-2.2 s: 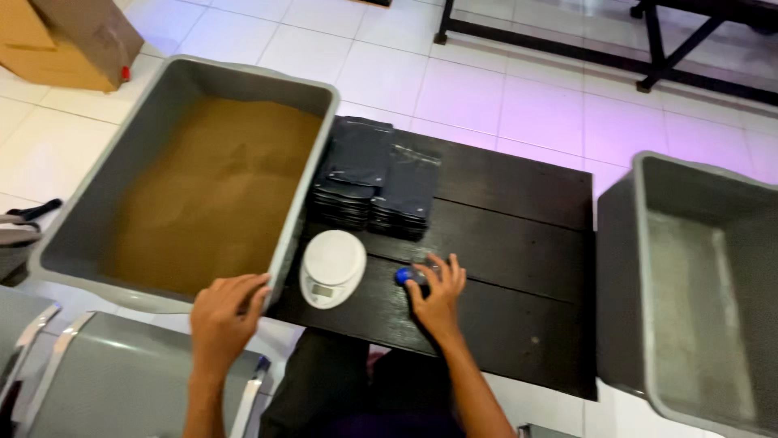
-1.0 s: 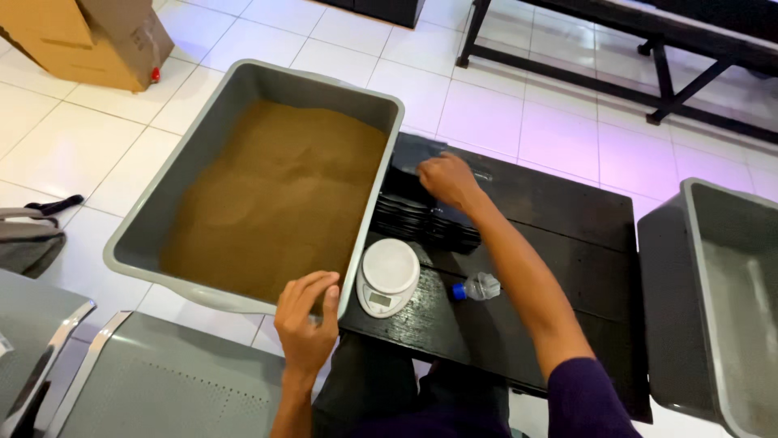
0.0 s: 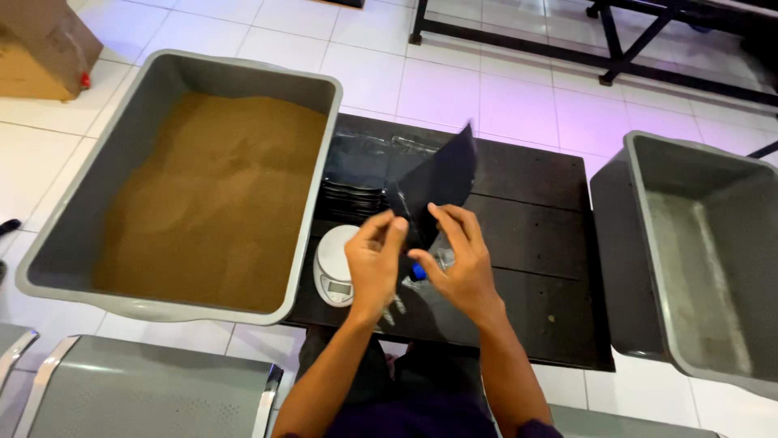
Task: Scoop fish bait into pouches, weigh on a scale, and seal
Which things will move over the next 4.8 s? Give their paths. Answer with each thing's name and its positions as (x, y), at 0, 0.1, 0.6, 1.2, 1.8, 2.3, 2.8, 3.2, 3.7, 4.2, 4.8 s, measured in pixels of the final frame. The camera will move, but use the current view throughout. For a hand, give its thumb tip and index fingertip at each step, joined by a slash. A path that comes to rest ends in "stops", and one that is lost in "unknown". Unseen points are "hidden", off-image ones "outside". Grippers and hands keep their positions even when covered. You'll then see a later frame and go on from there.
black stand-up pouch: (435, 185) (418, 196) (382, 213) (389, 221) (399, 212) (439, 208) (460, 225) (459, 229) (445, 229) (426, 229) (438, 282)
left hand: (401, 221)/(400, 214) (417, 232)/(411, 227) (426, 245)/(418, 242) (422, 252)/(413, 241) (439, 240)/(444, 202) (431, 246)/(418, 221) (415, 202)/(414, 197) (400, 237)/(392, 238) (382, 253)/(373, 255) (352, 239)/(343, 251) (448, 341)/(448, 240)
right hand: (411, 246)/(433, 204) (411, 249)/(430, 207) (432, 249)/(423, 238) (445, 249)/(438, 244) (464, 232)/(453, 239) (477, 272)/(474, 230) (491, 265)/(489, 228) (513, 248)/(493, 232) (502, 251)/(498, 238) (492, 248)/(472, 228) (449, 330)/(481, 322)

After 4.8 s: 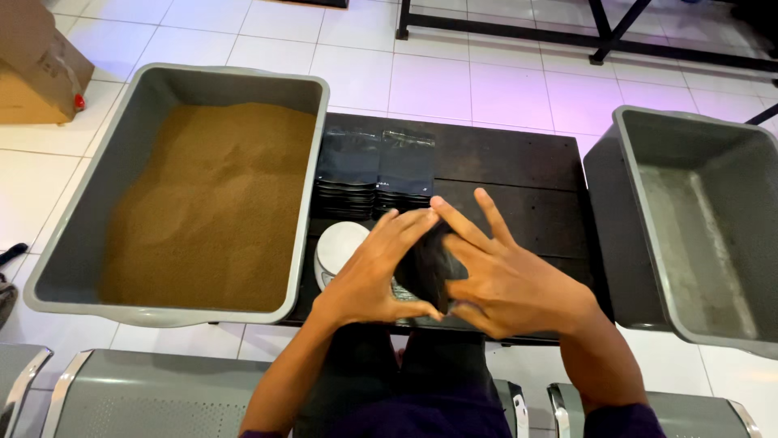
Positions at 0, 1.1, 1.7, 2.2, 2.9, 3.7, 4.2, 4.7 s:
black stand-up pouch: (428, 263) (355, 241) (327, 214) (97, 226) (169, 216) (194, 219) (182, 214) (183, 212)
clear cut-bottle scoop with blue cap: hidden (420, 265) (422, 196) (272, 167) (262, 179) (212, 172) (270, 155) (260, 175)
left hand: (441, 318)/(433, 219) (364, 265)/(301, 179) (365, 257)/(299, 172) (162, 223)/(27, 214) (219, 230)/(136, 184) (238, 238)/(174, 181) (227, 230)/(154, 181) (226, 232)/(156, 181)
right hand: (442, 307)/(473, 297) (422, 275)/(409, 258) (440, 188)/(432, 179) (283, 166)/(279, 150) (273, 183)/(273, 176) (226, 178)/(219, 148) (280, 153)/(275, 139) (270, 183)/(266, 178)

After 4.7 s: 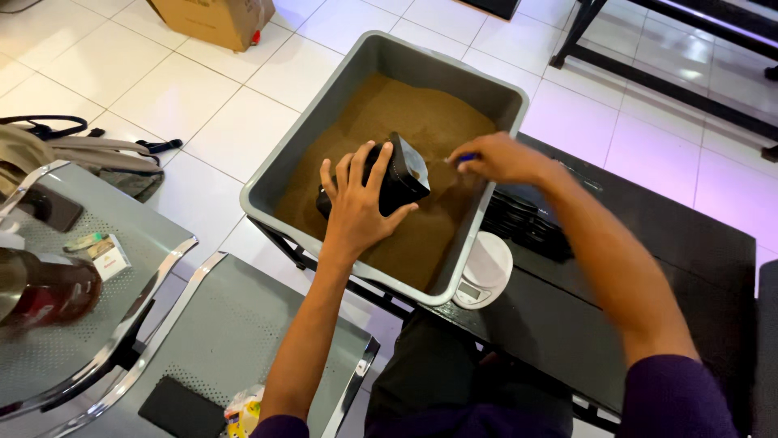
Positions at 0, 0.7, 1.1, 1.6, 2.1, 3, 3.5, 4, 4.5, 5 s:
clear cut-bottle scoop with blue cap: (450, 165) (450, 143) (463, 143) (440, 168) (463, 133) (463, 134) (464, 134) (439, 141) (446, 137) (451, 134)
right hand: (459, 176)/(452, 170) (473, 148)/(457, 124) (475, 141)/(473, 121) (449, 173)/(443, 166) (474, 130)/(471, 112) (425, 192)/(425, 188) (474, 127)/(471, 115) (454, 141)/(446, 120) (424, 202)/(429, 189) (466, 126)/(462, 117)

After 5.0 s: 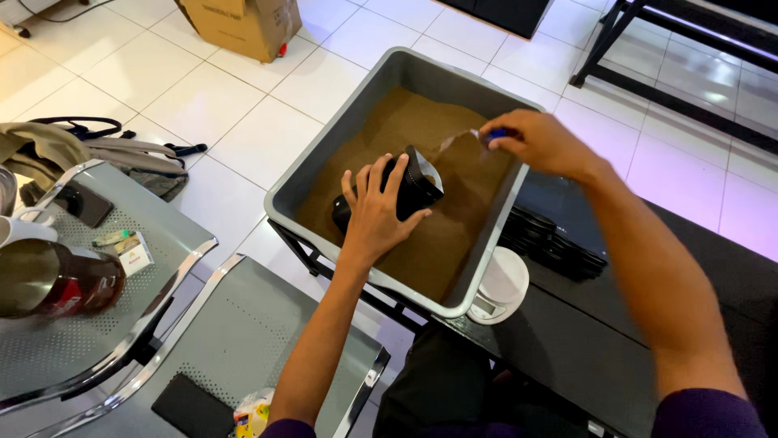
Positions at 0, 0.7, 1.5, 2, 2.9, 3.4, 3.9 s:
black stand-up pouch: (406, 190) (397, 180) (406, 180) (409, 190) (385, 175) (428, 161) (570, 212)
clear cut-bottle scoop with blue cap: (469, 146) (466, 130) (468, 169) (444, 156) (440, 206) stops
left hand: (426, 216)/(404, 157) (421, 200)/(391, 149) (427, 203)/(395, 149) (433, 216)/(403, 151) (415, 185)/(358, 137) (469, 175)/(404, 128) (556, 232)/(545, 181)
right hand: (484, 139)/(480, 131) (485, 139)/(479, 122) (475, 177)/(470, 171) (462, 153)/(458, 134) (428, 175)/(432, 177) (435, 187)/(437, 183) (583, 228)/(595, 219)

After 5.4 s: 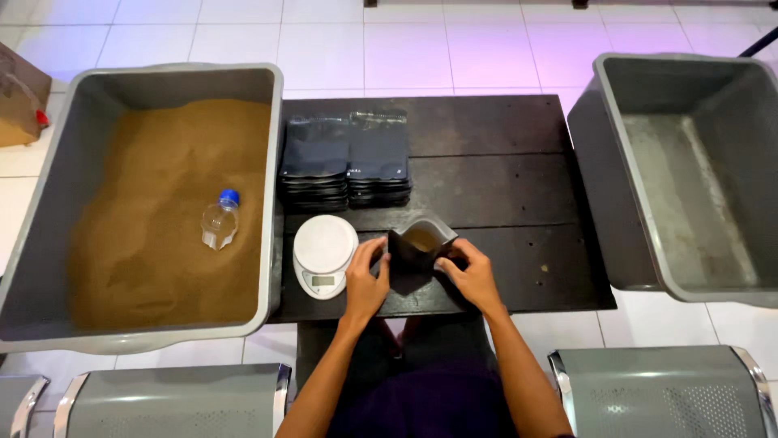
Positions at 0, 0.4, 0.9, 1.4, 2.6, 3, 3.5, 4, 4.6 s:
black stand-up pouch: (419, 247) (417, 254) (330, 234) (345, 227) (432, 230) stops
left hand: (386, 253)/(386, 241) (390, 253)/(390, 249) (300, 250)/(300, 246) (318, 249)/(315, 236) (356, 286)/(321, 232) (310, 283)/(296, 264) (311, 274)/(310, 261) (309, 273)/(309, 262) (389, 238)/(389, 221)
right hand: (439, 259)/(443, 248) (434, 256)/(438, 252) (355, 245)/(359, 241) (363, 243)/(365, 233) (443, 244)/(445, 245) (447, 243)/(447, 238) (447, 248)/(445, 240) (444, 244)/(442, 240) (442, 241)/(444, 240)

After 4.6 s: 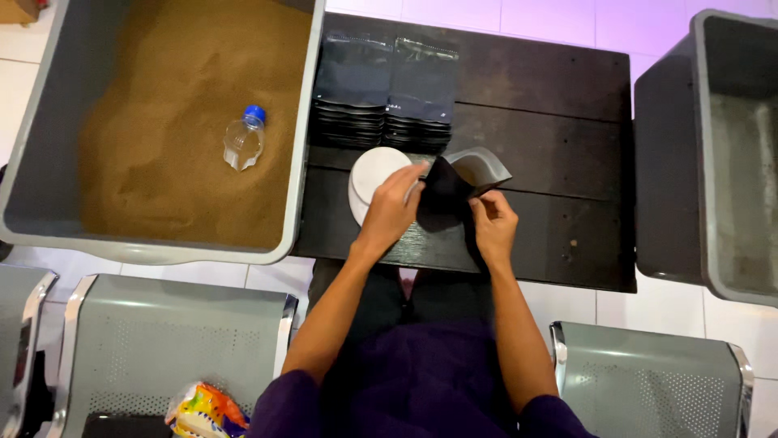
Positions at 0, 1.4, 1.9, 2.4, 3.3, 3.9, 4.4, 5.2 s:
black stand-up pouch: (462, 183) (389, 159) (389, 159) (389, 159) (386, 153) (312, 130) (297, 131) (397, 159)
left hand: (424, 184)/(428, 166) (335, 181)/(338, 167) (335, 180)/(338, 166) (335, 179)/(338, 165) (355, 162)/(358, 155) (322, 166)/(322, 166) (317, 164)/(319, 157) (360, 165)/(362, 159)
right hand: (473, 197)/(476, 196) (443, 184)/(439, 178) (441, 183)/(436, 180) (440, 184)/(435, 180) (402, 175)/(407, 167) (342, 177)/(375, 121) (321, 171)/(343, 111) (383, 197)/(410, 158)

